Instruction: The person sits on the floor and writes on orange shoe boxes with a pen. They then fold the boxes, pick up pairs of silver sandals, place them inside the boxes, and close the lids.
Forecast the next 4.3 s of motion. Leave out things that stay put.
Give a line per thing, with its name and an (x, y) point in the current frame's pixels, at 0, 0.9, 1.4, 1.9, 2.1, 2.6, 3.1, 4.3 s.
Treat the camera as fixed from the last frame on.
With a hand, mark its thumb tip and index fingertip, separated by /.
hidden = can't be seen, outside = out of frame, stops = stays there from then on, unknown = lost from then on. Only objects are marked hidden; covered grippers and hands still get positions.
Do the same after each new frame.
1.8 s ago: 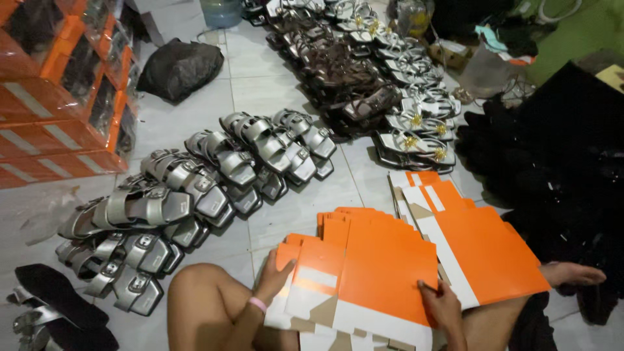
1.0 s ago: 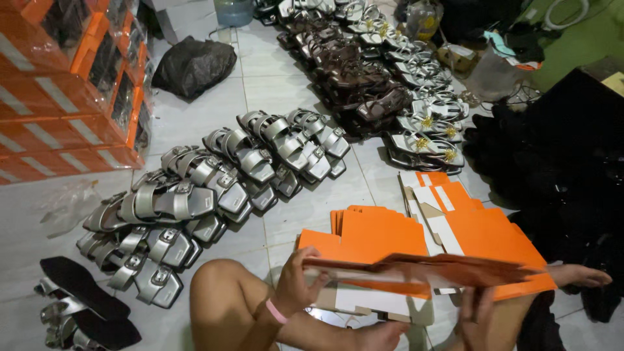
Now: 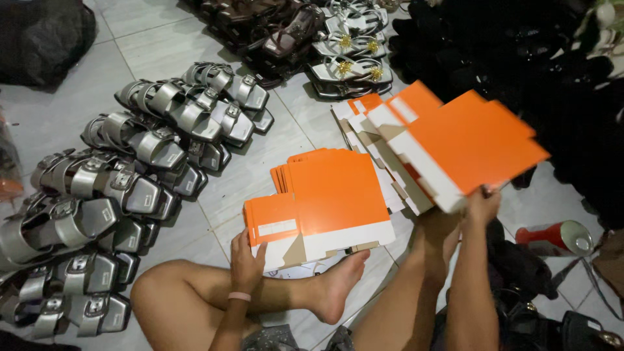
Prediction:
black pen: hidden (356, 239) (316, 245) (315, 245) (315, 246) (314, 244) (315, 241) (318, 239)
thin bunch of flat orange shoe boxes: (460, 146) (431, 157) stops
left hand: (265, 245)/(247, 230) (268, 256)/(256, 240) (272, 252)/(260, 242) (273, 254)/(263, 246) stops
right hand: (486, 182)/(489, 184) (332, 237)/(335, 234) (289, 239)/(295, 244) stops

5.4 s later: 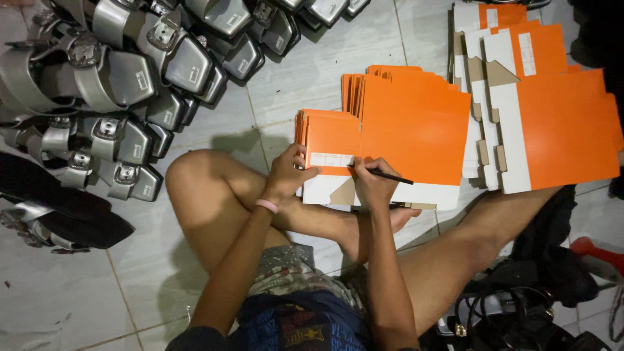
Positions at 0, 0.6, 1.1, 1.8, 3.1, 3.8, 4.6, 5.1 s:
black pen: (385, 175) (389, 172) (436, 196) (360, 164) (371, 162) (369, 162) (371, 161) (374, 159)
flat orange shoe box: (399, 141) (399, 141) (416, 146) (446, 139) stops
left hand: (319, 169)/(309, 157) (318, 168)/(308, 155) (327, 165)/(323, 149) (308, 154)/(298, 139) (312, 150)/(304, 143) stops
right hand: (358, 158)/(362, 172) (361, 155)/(363, 169) (421, 169)/(421, 177) (330, 147)/(337, 154) (339, 147)/(342, 157) stops

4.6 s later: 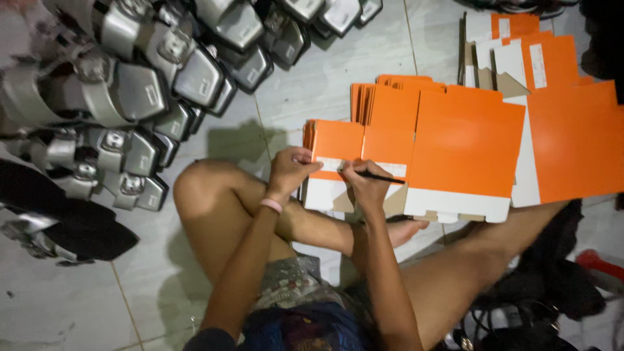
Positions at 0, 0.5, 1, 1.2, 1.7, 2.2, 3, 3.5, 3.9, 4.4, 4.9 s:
black pen: (378, 177) (382, 176) (387, 182) (384, 183) (387, 181) (451, 224) (368, 170) (369, 176) (370, 176) (378, 174) (377, 177)
flat orange shoe box: (453, 154) (453, 154) (453, 154) (453, 154) (453, 154) (469, 164) (500, 155) stops
flat orange shoe box: (384, 144) (384, 144) (384, 144) (384, 144) (384, 144) (405, 157) (427, 149) stops
left hand: (321, 165)/(312, 158) (322, 162)/(313, 156) (319, 163)/(312, 156) (318, 162)/(313, 156) (318, 161)/(312, 156) (327, 167)/(326, 159) (313, 163)/(307, 149) stops
right hand: (348, 163)/(352, 173) (351, 162)/(353, 171) (360, 163)/(361, 175) (360, 163)/(361, 174) (362, 163)/(363, 175) (426, 196)/(429, 210) (341, 156)/(345, 167) (341, 162)/(344, 171) (343, 161)/(346, 170) (348, 160)/(351, 171) (348, 161)/(351, 173)

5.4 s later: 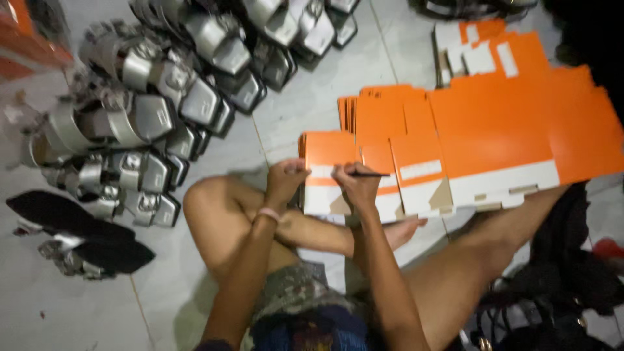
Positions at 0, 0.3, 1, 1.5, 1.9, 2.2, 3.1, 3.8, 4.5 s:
black pen: (365, 175) (363, 172) (376, 169) (382, 176) (383, 175) (407, 188) (442, 209) (455, 220) (367, 191)
flat orange shoe box: (370, 148) (370, 148) (370, 148) (370, 148) (370, 148) (375, 148) (384, 161) (376, 150) (376, 150)
left hand: (309, 173)/(306, 166) (308, 171)/(304, 163) (308, 172)/(304, 164) (310, 173)/(306, 165) (310, 174)/(305, 165) (315, 177)/(307, 163) (356, 190)/(360, 186) (330, 184)/(306, 167) (306, 183)/(295, 166)
right hand: (339, 169)/(345, 179) (337, 166)/(342, 177) (348, 164)/(352, 174) (355, 168)/(359, 179) (356, 168)/(358, 179) (375, 172)/(379, 184) (416, 187)/(418, 200) (425, 197)/(429, 210) (336, 184)/(343, 194)

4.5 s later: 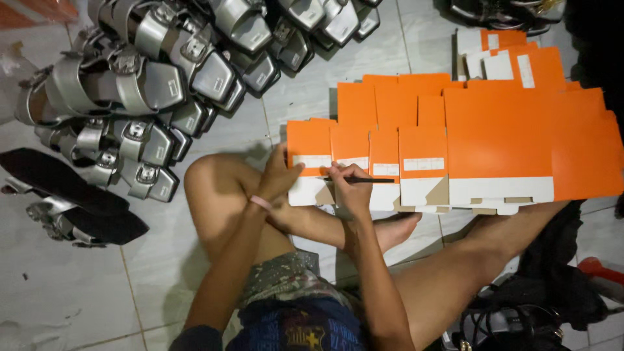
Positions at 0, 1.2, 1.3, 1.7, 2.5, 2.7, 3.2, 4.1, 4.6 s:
black pen: (365, 180) (353, 171) (352, 172) (353, 171) (354, 168) (355, 167) (356, 166) (357, 164) (366, 166)
left hand: (303, 166)/(293, 147) (325, 182)/(302, 156) (324, 181)/(304, 151) (323, 181)/(312, 157) (323, 181)/(311, 158) (323, 180)/(306, 156) (323, 180)/(310, 155) (323, 178)/(314, 161) (325, 179)/(311, 151)
right hand: (334, 169)/(339, 181) (325, 161)/(328, 169) (323, 160)/(328, 168) (325, 160)/(328, 167) (328, 159)/(332, 167) (328, 159)/(331, 167) (329, 159)/(334, 168) (329, 156)/(333, 165) (340, 157)/(344, 168)

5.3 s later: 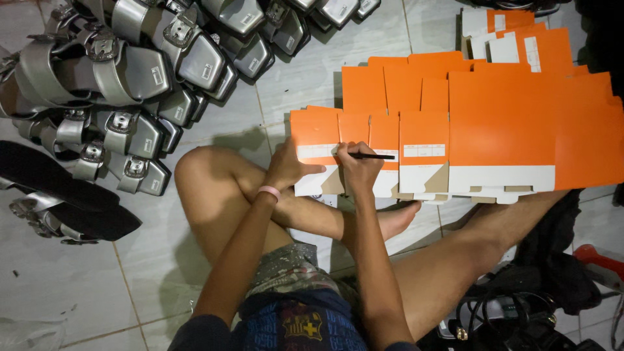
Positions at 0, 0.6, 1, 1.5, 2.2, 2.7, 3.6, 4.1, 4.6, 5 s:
black pen: (370, 156) (459, 190) (517, 200) (476, 179) (499, 228) (541, 225) (461, 199) (428, 187) (409, 187) hidden
thick stack of flat orange shoe boxes: (374, 134) (374, 134) (374, 134) (374, 134) (374, 134) (374, 134) (392, 151) (52, 340) (64, 299) (235, 195)
flat orange shoe box: (489, 137) (506, 141) (507, 148) (438, 124) (491, 198) (567, 130) (566, 123) stops
flat orange shoe box: (412, 132) (422, 130) (427, 136) (432, 133) hidden hidden hidden hidden hidden hidden
flat orange shoe box: (380, 127) (394, 128) (396, 132) (429, 142) hidden hidden hidden hidden hidden hidden
left hand: (324, 169)/(306, 141) (337, 159)/(317, 139) (379, 154)/(363, 133) (345, 133)/(343, 123) (344, 182)/(324, 141) (338, 141)/(313, 116) (340, 170)/(333, 140) (355, 208)/(350, 178) (343, 183)/(335, 161) (365, 205)/(368, 177)
right hand: (344, 145)/(347, 155) (454, 169)/(441, 169) (537, 188)/(558, 190) (472, 166)/(491, 157) (486, 200)/(511, 188) (553, 204)/(541, 205) (472, 189)/(475, 186) (436, 170)/(438, 166) (414, 169)/(412, 166) (368, 277)/(384, 200)

